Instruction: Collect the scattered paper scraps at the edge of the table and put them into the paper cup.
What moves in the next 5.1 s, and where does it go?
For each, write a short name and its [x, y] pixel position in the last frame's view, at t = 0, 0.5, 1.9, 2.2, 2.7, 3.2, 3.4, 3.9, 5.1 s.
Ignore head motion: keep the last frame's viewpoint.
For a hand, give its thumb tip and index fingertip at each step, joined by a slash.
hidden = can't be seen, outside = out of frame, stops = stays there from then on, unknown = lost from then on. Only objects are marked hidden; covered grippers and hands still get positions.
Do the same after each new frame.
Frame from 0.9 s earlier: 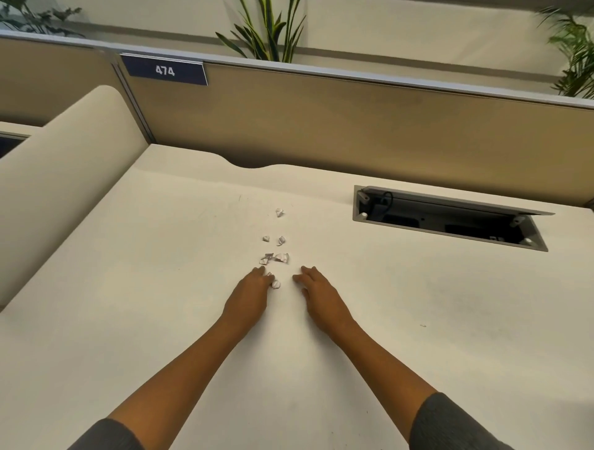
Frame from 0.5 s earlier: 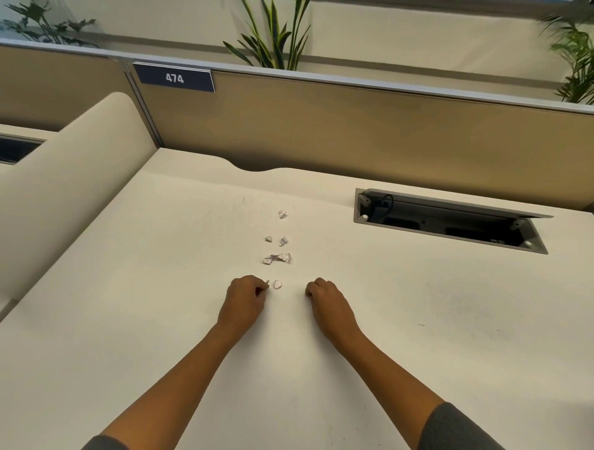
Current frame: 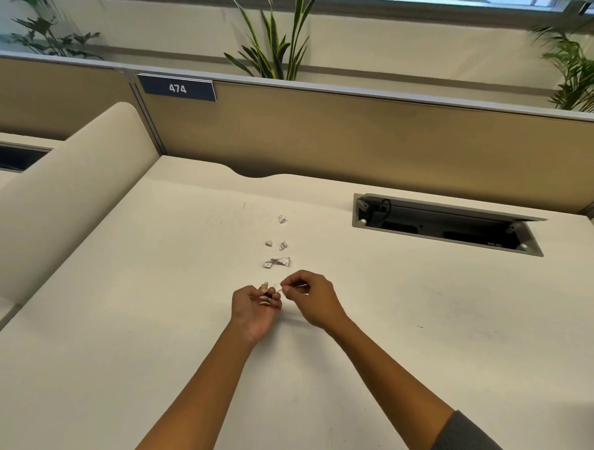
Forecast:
bunch of crumpled paper scraps: [265, 298] [256, 299] [260, 305] [260, 293] [250, 274] [247, 285] [254, 291] [289, 314] [498, 374]
left hand: [266, 291]/[270, 284] [262, 286]/[265, 281] [263, 289]/[274, 286] [257, 281]/[269, 278] [247, 261]/[258, 259] [245, 273]/[257, 270] [252, 280]/[264, 278] [284, 302]/[299, 301] [488, 334]/[503, 345]
right hand: [285, 289]/[282, 287] [294, 271]/[288, 261] [269, 297]/[255, 290] [289, 262]/[279, 257] [280, 225]/[281, 210] [276, 257]/[271, 249] [288, 268]/[281, 267] [318, 303]/[317, 303] [485, 342]/[494, 345]

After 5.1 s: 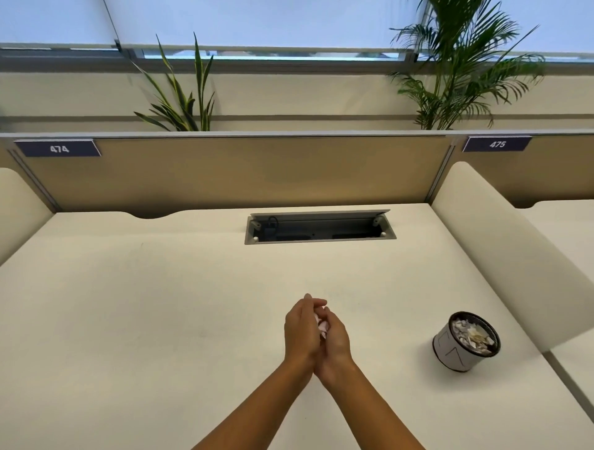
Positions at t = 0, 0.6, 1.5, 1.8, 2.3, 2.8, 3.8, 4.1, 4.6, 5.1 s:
bunch of crumpled paper scraps: [323, 328] [387, 326] [473, 336] stops
left hand: [312, 299]/[326, 305] [340, 310]/[331, 303] [352, 394]/[327, 327] [336, 404]/[326, 329] [322, 391]/[304, 325] [283, 404]/[267, 332] [279, 406]/[266, 334] [280, 407]/[268, 336] [279, 408]/[267, 337] [274, 366]/[262, 341]
right hand: [316, 307]/[315, 305] [388, 312]/[379, 300] [490, 314]/[475, 306] [474, 334]/[468, 325] [418, 310]/[411, 305] [301, 324]/[303, 313] [390, 315]/[385, 317] [490, 328]/[487, 331] [491, 326]/[492, 321] [369, 310]/[369, 302]

